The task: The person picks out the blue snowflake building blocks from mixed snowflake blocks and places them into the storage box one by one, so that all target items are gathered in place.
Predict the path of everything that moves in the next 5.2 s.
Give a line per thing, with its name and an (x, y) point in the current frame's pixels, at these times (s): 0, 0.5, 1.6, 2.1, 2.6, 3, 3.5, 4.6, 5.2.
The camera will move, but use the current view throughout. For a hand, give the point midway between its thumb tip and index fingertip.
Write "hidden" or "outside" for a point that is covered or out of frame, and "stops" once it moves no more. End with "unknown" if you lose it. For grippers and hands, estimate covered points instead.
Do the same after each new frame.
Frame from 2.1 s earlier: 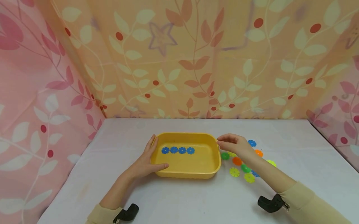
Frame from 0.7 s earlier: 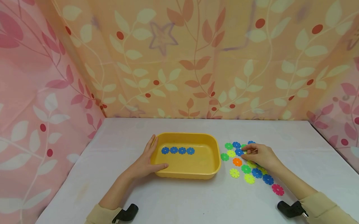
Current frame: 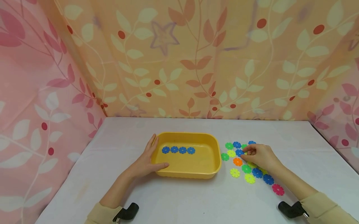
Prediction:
blue snowflake block: (240, 152) (223, 144) (194, 147) (196, 149) (200, 151) stops
right hand: (243, 156) (226, 148) (196, 150) (197, 151) (201, 153) (201, 153) (201, 147) (255, 144) (257, 146)

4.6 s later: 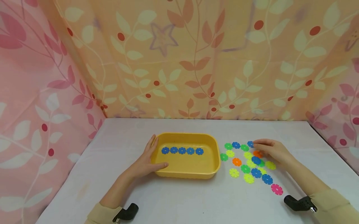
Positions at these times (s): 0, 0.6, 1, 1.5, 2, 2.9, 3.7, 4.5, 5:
blue snowflake block: (251, 144) (252, 144) (251, 144) (251, 144) (251, 144) (195, 143) (168, 167) (164, 167) (164, 167)
right hand: (254, 144) (256, 146) (256, 147) (255, 146) (255, 147) (199, 146) (170, 168) (167, 165) (202, 147)

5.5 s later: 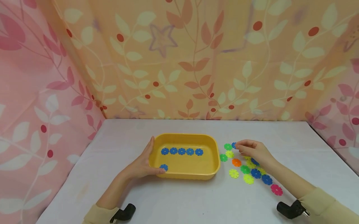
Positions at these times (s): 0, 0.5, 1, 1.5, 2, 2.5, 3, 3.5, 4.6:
blue snowflake block: (235, 146) (236, 146) (235, 146) (235, 147) (230, 140) (201, 145) (178, 161) (176, 168) (173, 168)
right hand: (236, 145) (240, 146) (238, 147) (238, 149) (234, 143) (205, 148) (181, 162) (178, 169) (177, 166)

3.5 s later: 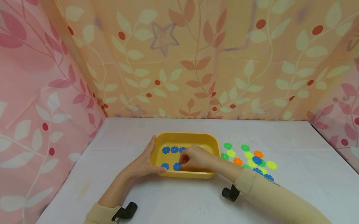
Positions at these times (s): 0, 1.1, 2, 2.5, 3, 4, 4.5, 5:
blue snowflake block: (257, 160) (257, 160) (257, 160) (257, 160) (257, 160) (256, 159) (244, 153) (216, 149)
right hand: (179, 168) (178, 165) (246, 157) (262, 162) (261, 163) (260, 163) (249, 157) (221, 152)

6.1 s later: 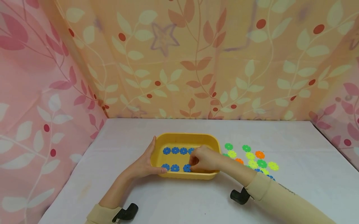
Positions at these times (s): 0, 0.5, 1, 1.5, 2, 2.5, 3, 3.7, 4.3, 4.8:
right hand: (189, 169) (190, 170) (189, 170) (186, 170) (190, 165) (214, 154) (243, 159) (261, 176) stops

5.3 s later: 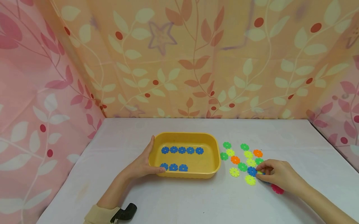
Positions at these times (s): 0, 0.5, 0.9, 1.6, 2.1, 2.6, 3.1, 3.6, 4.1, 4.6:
blue snowflake block: (252, 171) (252, 171) (247, 167) (217, 156) (192, 165) (193, 167) stops
right hand: (257, 175) (257, 175) (252, 172) (221, 159) (196, 165) (195, 167) (194, 168) (194, 167) (200, 163) (232, 164)

